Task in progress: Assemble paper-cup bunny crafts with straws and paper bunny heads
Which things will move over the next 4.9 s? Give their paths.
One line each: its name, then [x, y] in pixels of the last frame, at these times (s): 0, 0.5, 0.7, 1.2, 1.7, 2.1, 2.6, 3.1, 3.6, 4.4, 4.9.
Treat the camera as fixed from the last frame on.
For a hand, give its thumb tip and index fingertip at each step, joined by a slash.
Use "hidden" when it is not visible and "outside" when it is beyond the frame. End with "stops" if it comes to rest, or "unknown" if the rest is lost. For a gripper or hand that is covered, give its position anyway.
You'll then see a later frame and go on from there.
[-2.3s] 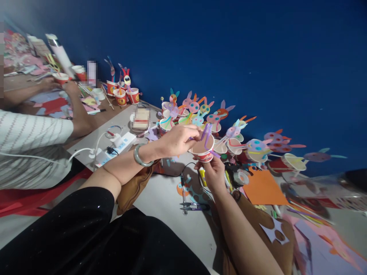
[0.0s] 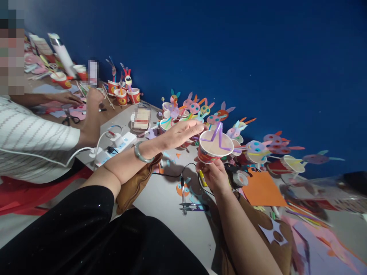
red paper cup with purple straws: [214, 148] [221, 148] [221, 148] [200, 153] [200, 153] [200, 153] [198, 150] [197, 158] [199, 167] [199, 164] [201, 163]
left hand: [205, 125]/[206, 133] [211, 137]/[201, 139] [209, 138]/[203, 140] [211, 150]/[210, 145] [212, 144]/[204, 142] [212, 145]/[200, 143] [204, 139]/[197, 141] [206, 149]/[192, 151] [206, 158]/[198, 160] [206, 153]/[196, 156] [209, 154]/[199, 156]
right hand: [204, 155]/[200, 156] [207, 158]/[204, 159] [210, 157]/[203, 159] [198, 160]/[194, 163] [198, 159]/[194, 161] [197, 160]/[193, 162] [202, 155]/[201, 156] [206, 161]/[206, 157] [205, 160]/[202, 162] [208, 158]/[203, 157] [208, 159]/[206, 158]

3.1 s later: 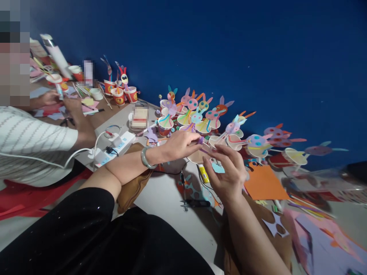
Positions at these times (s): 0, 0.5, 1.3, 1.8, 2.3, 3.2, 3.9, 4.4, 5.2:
red paper cup with purple straws: [197, 154] [199, 163] [199, 160] [201, 160] [204, 157] [202, 157] [198, 153] [196, 159] [192, 156]
left hand: [205, 145]/[191, 148] [206, 154]/[197, 157] [205, 150]/[195, 153] [209, 150]/[199, 153] [208, 148]/[204, 149] [209, 145]/[201, 147] [206, 141]/[196, 141] [203, 150]/[195, 150] [201, 146]/[196, 146]
right hand: [205, 158]/[205, 154] [205, 157]/[202, 159] [207, 154]/[203, 153] [208, 155]/[206, 154] [212, 151]/[219, 149] [221, 150]/[218, 154] [213, 150]/[213, 150] [211, 156]/[209, 157] [207, 149]/[205, 151]

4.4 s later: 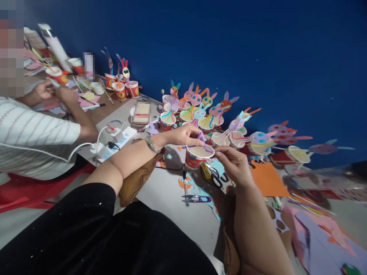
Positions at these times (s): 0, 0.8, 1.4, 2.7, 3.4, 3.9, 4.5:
red paper cup with purple straws: [198, 155] [195, 152] [194, 148] [201, 145] [208, 158] [207, 166] [209, 179]
left hand: [206, 146]/[198, 146] [204, 142]/[199, 142] [203, 138]/[197, 138] [206, 129]/[200, 132] [203, 144]/[194, 148] [200, 154]/[196, 156] [203, 165]/[195, 168]
right hand: [214, 152]/[211, 153] [210, 145]/[208, 147] [198, 152]/[201, 142] [209, 150]/[207, 150] [217, 165]/[218, 163] [223, 170]/[225, 154] [219, 169]/[217, 166]

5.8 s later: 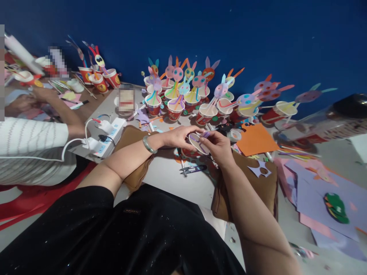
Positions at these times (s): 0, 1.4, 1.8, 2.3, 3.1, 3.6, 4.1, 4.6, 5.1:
red paper cup with purple straws: [196, 146] [192, 148] [192, 148] [191, 150] [190, 151] stops
left hand: [195, 151]/[205, 133] [188, 150]/[191, 141] [195, 149]/[190, 144] [198, 146]/[194, 143] [192, 146]/[194, 143] [198, 147]/[192, 143] [197, 145]/[193, 142] [200, 146]/[195, 145] [199, 146]/[195, 145]
right hand: [197, 137]/[202, 137] [194, 139]/[199, 139] [194, 140]/[199, 141] [195, 139]/[200, 141] [191, 142]/[197, 143] [192, 141]/[196, 140] [199, 138]/[201, 137] [197, 139]/[199, 139] [195, 138]/[199, 139]

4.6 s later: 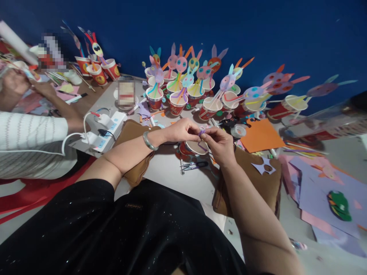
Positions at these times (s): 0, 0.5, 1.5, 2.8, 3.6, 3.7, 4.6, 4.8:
red paper cup with purple straws: [193, 148] [193, 149] [193, 147] [195, 140] [193, 140] [193, 140] [189, 117] [188, 116]
left hand: [204, 142]/[198, 141] [202, 142]/[198, 141] [203, 142]/[195, 140] [199, 132]/[194, 133] [198, 132]/[194, 133] [198, 132]/[195, 133] [190, 98]/[187, 101] [189, 98]/[186, 100]
right hand: [201, 134]/[202, 135] [199, 134]/[203, 135] [196, 134]/[204, 129] [194, 142]/[195, 134] [194, 142]/[196, 139] [194, 141]/[195, 139] [228, 127]/[229, 125] [212, 132]/[213, 133]

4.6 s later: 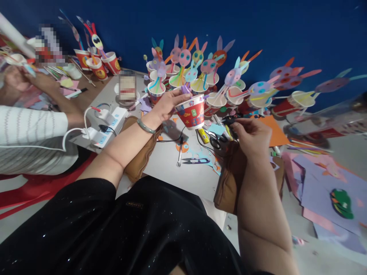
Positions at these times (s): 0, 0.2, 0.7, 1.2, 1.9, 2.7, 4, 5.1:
red paper cup with purple straws: [192, 113] [191, 112] [196, 140] [195, 140] [194, 143] stops
yellow glue tube: [203, 136] [203, 136] [212, 132] [225, 127] [214, 132] [212, 133] [217, 136] [221, 129]
left hand: [194, 93]/[190, 97] [192, 93]/[189, 96] [207, 128]/[204, 126] [206, 133]/[201, 131] [208, 136]/[200, 135] [209, 135]/[201, 135] [206, 133]/[195, 133] [206, 133]/[195, 134]
right hand: [232, 124]/[233, 121] [215, 128]/[216, 129] [206, 135]/[209, 135] [219, 128]/[221, 124] [207, 134]/[211, 126] [206, 135]/[209, 127] [208, 138]/[212, 133] [213, 133]/[218, 126]

